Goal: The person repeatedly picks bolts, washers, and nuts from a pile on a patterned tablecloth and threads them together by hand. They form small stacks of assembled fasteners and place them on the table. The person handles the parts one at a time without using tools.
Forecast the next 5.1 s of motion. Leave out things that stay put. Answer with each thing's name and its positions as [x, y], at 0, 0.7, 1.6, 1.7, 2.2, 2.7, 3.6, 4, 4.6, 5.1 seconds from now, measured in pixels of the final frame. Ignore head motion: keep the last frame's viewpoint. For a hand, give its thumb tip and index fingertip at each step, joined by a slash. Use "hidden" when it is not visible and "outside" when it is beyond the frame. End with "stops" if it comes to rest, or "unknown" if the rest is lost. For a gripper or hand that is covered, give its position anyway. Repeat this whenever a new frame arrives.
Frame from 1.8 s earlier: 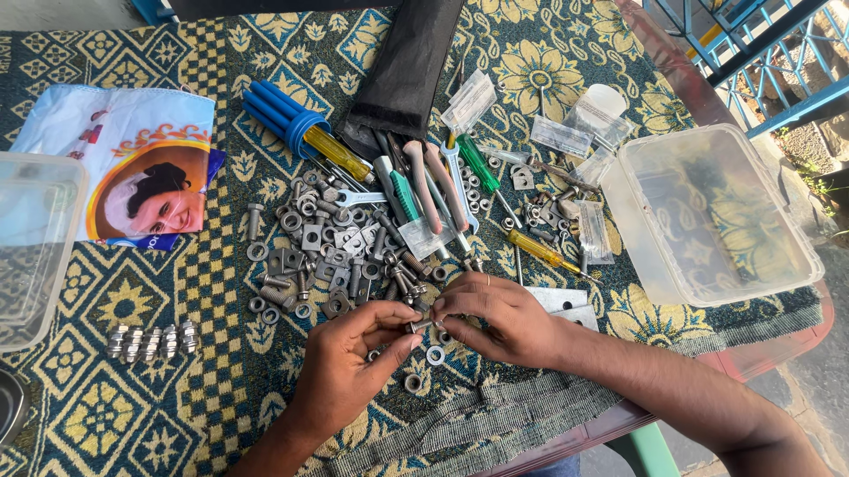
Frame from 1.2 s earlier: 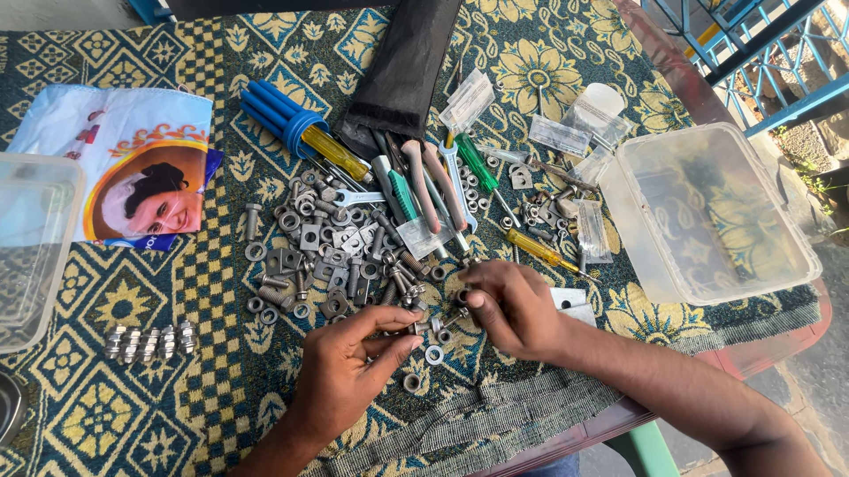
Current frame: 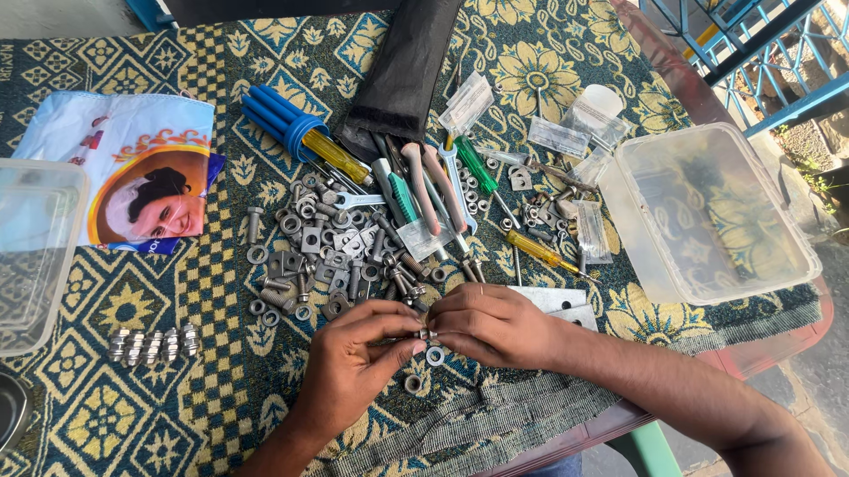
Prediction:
steel bolt: [423, 334] [423, 335] [433, 344] [435, 348] [428, 340] [390, 308] [369, 298] [366, 301] [400, 309] [404, 315]
steel hex nut: [426, 334] [424, 335] [435, 344] [437, 348] [423, 339] [383, 310] [365, 302] [359, 302] [395, 313] [400, 319]
left hand: [417, 346]/[421, 326] [413, 349]/[416, 335] [424, 361]/[423, 352] [426, 365]/[425, 356] [419, 353]/[423, 326] [386, 321]/[385, 297] [372, 312]/[367, 289] [364, 310]/[366, 290] [397, 323]/[397, 302] [403, 328]/[402, 306]
right hand: [442, 343]/[440, 324] [448, 353]/[455, 300] [443, 353]/[439, 340] [447, 356]/[444, 350] [462, 295]/[458, 301] [481, 258]/[472, 239] [431, 374]/[402, 351] [453, 321]/[438, 309] [491, 228]/[485, 202] [480, 246]/[469, 230]

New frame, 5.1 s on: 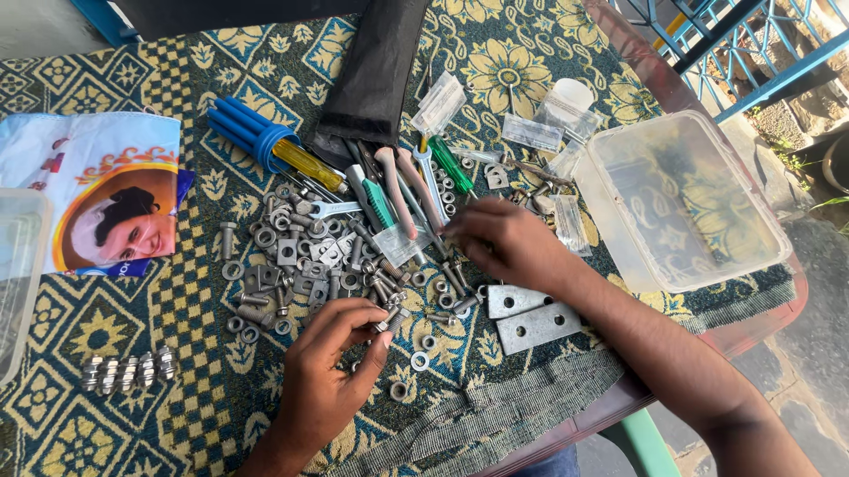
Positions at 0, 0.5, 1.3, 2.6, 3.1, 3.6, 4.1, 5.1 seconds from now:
steel bolt: [386, 322] [387, 323] [401, 331] [405, 329] [400, 330] [404, 330] [407, 335] [410, 335]
steel hex nut: [382, 326] [384, 326] [397, 334] [398, 332] [394, 332] [397, 333] [401, 335] hidden
left hand: [386, 336]/[383, 313] [388, 338]/[387, 315] [397, 348]/[396, 323] [396, 346]/[400, 323] [393, 346]/[392, 313] [393, 349]/[394, 324] [396, 350]/[397, 326] [400, 350]/[401, 329]
right hand: [459, 246]/[446, 230] [459, 302]/[427, 285] [429, 332]/[419, 318] [433, 332]/[424, 306] [428, 340]/[430, 309] [436, 324]/[431, 288] [432, 346]/[439, 310] [426, 351]/[418, 318]

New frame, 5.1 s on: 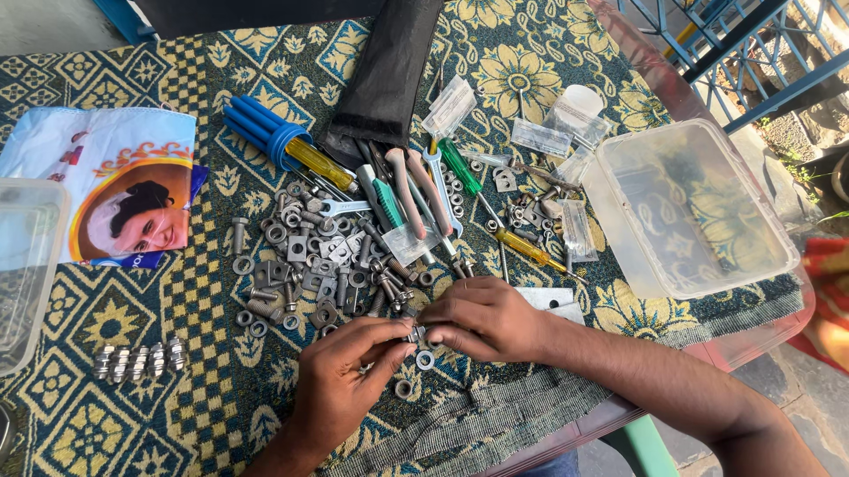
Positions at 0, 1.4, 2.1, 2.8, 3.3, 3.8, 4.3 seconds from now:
steel bolt: [415, 334] [415, 343] [390, 329] [410, 336] [410, 341] [417, 344] [419, 346]
steel hex nut: [421, 334] [419, 342] [392, 329] [411, 336] [410, 341] [417, 344] hidden
steel hex nut: hidden hidden hidden [444, 301] [429, 331] [431, 335] [429, 344]
left hand: [406, 349]/[407, 328] [410, 357]/[407, 338] [388, 342]/[394, 317] [407, 353]/[408, 327] [406, 355]/[408, 332] [406, 359]/[409, 341] [410, 356]/[411, 342]
right hand: [431, 351]/[424, 317] [431, 346]/[413, 321] [529, 224]/[513, 206] [455, 313]/[450, 295] [442, 342]/[431, 325] [440, 353]/[428, 325] [435, 348]/[451, 342]

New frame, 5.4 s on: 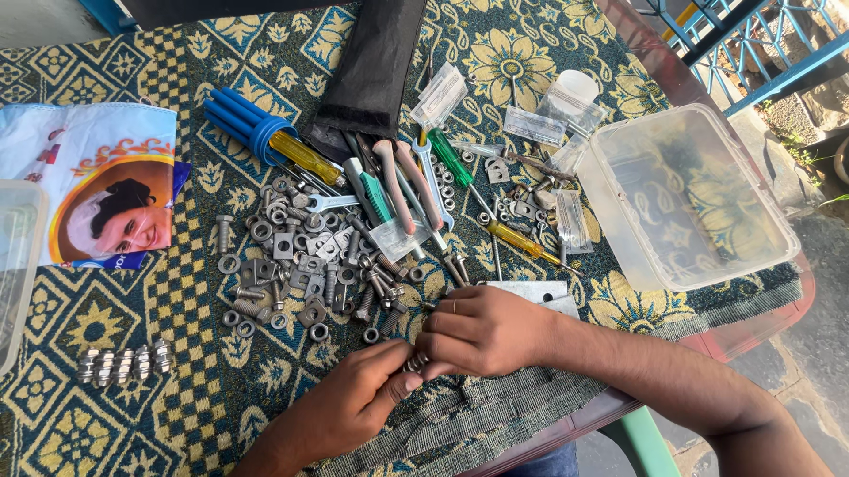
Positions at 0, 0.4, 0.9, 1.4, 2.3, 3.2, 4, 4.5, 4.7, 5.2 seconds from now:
steel bolt: [415, 363] [422, 383] [423, 384] [420, 377] [409, 344] [408, 362] [401, 356] [397, 352] [395, 351] [405, 371]
steel hex nut: [423, 359] [433, 384] [434, 386] [430, 379] hidden hidden hidden hidden hidden hidden
left hand: [420, 374]/[413, 369] [419, 397]/[417, 381] [420, 400]/[422, 375] [412, 395]/[413, 368] [392, 363]/[397, 330] [408, 375]/[401, 370] [392, 351]/[390, 319] [403, 351]/[398, 325] [403, 361]/[397, 349] [405, 374]/[403, 401]
right hand: [424, 378]/[423, 344] [434, 416]/[432, 365] [434, 412]/[427, 366] [429, 403]/[424, 361] [410, 364]/[440, 341] [417, 383]/[435, 344] [407, 333]/[419, 340] [407, 335]/[420, 337] [408, 362]/[426, 345] [413, 388]/[425, 355]

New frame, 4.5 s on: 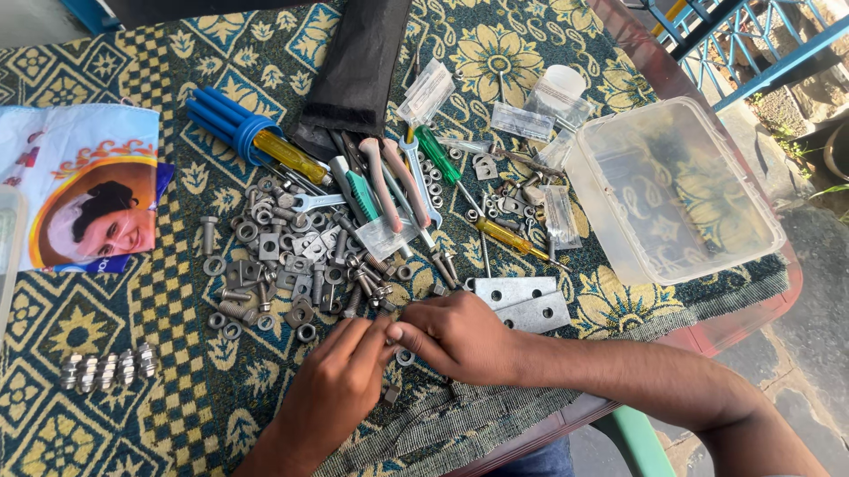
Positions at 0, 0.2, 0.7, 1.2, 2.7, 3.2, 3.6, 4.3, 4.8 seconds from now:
steel bolt: [387, 351] [385, 350] [397, 369] [377, 330] [405, 336] [401, 340] [388, 335] [390, 334] [402, 339]
steel hex nut: hidden hidden hidden [379, 331] [410, 337] [402, 341] [391, 333] hidden hidden
steel hex nut: hidden hidden hidden hidden hidden hidden [435, 218] [401, 327] [415, 333]
left hand: [392, 350]/[387, 324] [392, 360]/[387, 348] [395, 373]/[394, 400] [380, 344]/[387, 324] [391, 356]/[386, 334] [393, 354]/[397, 326] [386, 348]/[389, 319] [384, 351]/[381, 326] [394, 353]/[387, 333]
right hand: [396, 334]/[410, 335] [397, 360]/[416, 343] [402, 387]/[414, 353] [422, 273]/[422, 252] [433, 262]/[425, 250] [448, 221]/[444, 203] [444, 237]/[431, 217] [416, 336]/[406, 319] [418, 335]/[416, 319]

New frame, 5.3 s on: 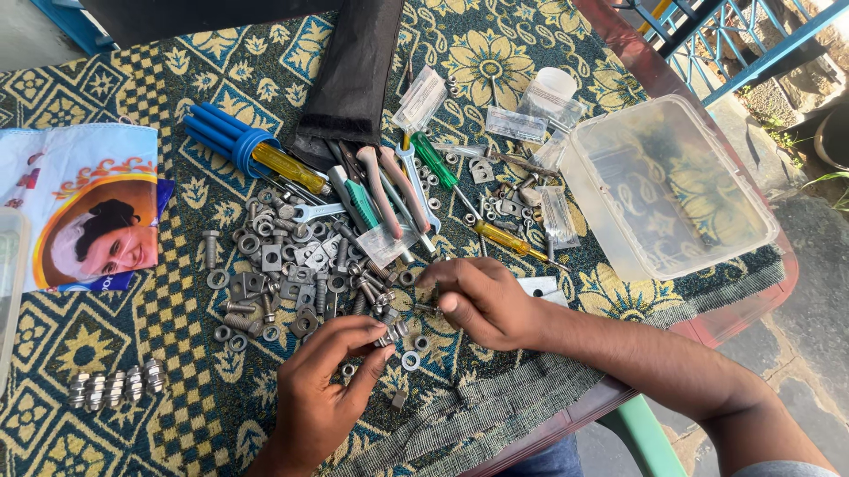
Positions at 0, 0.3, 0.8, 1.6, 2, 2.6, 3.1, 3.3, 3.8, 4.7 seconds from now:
steel bolt: [389, 337] [392, 338] [398, 343] [45, 349] [55, 394] stops
steel hex nut: [399, 330] [402, 333] [404, 337] [49, 343] [60, 384] stops
steel bolt: hidden hidden hidden hidden hidden hidden [283, 313] [305, 319] [373, 332] [408, 347]
left hand: [384, 350]/[380, 331] [387, 352]/[381, 333] [394, 356]/[386, 337] [59, 368]/[37, 377] [49, 395]/[47, 399] [166, 316]/[157, 300] [284, 320]/[280, 299] [302, 329]/[311, 308] [358, 347]/[362, 330] [393, 368]/[394, 351]
right hand: [430, 311]/[423, 284] [414, 342]/[411, 315] [418, 348]/[401, 330] [410, 325]/[400, 310] [411, 327]/[401, 312] [418, 301]/[411, 288] [446, 240]/[435, 227] [457, 231]/[443, 213] [472, 225]/[460, 200] [424, 341]/[404, 325]

